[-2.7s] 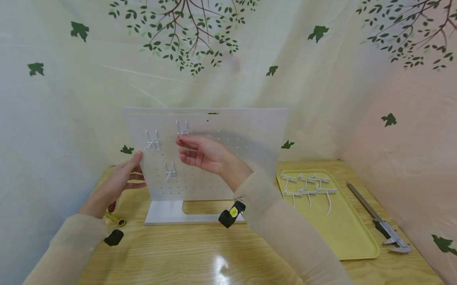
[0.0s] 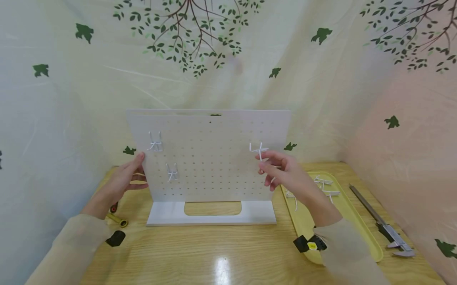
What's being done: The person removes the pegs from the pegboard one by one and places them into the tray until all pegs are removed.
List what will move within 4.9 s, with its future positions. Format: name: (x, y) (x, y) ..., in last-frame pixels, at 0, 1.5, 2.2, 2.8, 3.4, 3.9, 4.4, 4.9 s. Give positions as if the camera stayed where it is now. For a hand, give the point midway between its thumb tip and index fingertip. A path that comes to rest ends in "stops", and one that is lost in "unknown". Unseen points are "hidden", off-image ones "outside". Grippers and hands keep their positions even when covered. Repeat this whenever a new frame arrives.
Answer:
white pegboard hook: (260, 150) (301, 214) stops
right hand: (258, 163) (304, 220) (303, 221) (303, 220) (304, 219) (307, 206) (289, 180) (249, 175)

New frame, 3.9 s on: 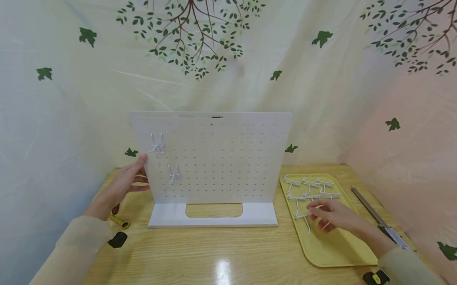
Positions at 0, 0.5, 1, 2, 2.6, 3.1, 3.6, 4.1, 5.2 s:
white pegboard hook: (174, 175) (174, 175) (174, 175) (174, 175) (174, 175) (173, 175) (173, 175) (174, 175) (183, 165)
right hand: (308, 208) (290, 182) (250, 177) (186, 186) (169, 182) (168, 182) (169, 183) (168, 182) (183, 177)

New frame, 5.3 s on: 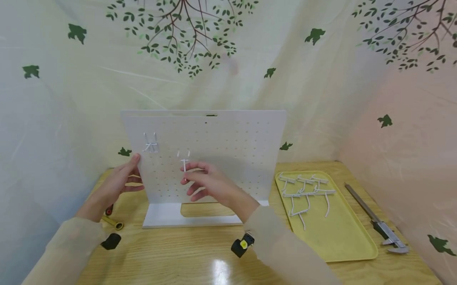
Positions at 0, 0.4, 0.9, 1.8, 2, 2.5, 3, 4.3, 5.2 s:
white pegboard hook: (184, 161) (215, 156) (249, 159) (308, 175) (315, 184) (320, 206) (315, 209) stops
right hand: (183, 174) (210, 171) (242, 171) (307, 189) (315, 196) (323, 215) (320, 219) (319, 218) (282, 195)

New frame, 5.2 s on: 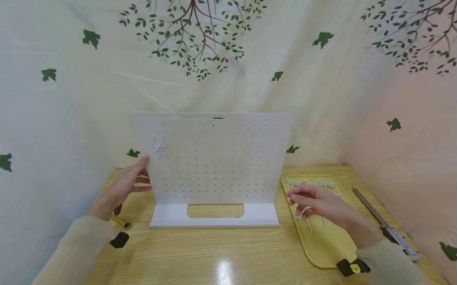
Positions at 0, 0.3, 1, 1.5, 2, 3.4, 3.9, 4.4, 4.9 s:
right hand: (290, 198) (273, 189) (234, 174) (198, 161) (168, 156) (152, 150) stops

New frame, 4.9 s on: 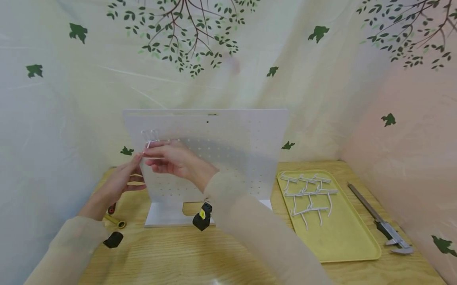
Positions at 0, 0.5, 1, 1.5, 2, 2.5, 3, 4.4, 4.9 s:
white pegboard hook: (149, 140) (158, 137) (167, 137) (190, 139) (220, 144) (250, 152) (282, 156) (345, 212) (340, 215)
right hand: (144, 151) (156, 148) (166, 151) (190, 151) (220, 157) (249, 165) (280, 169) (344, 222) (343, 225)

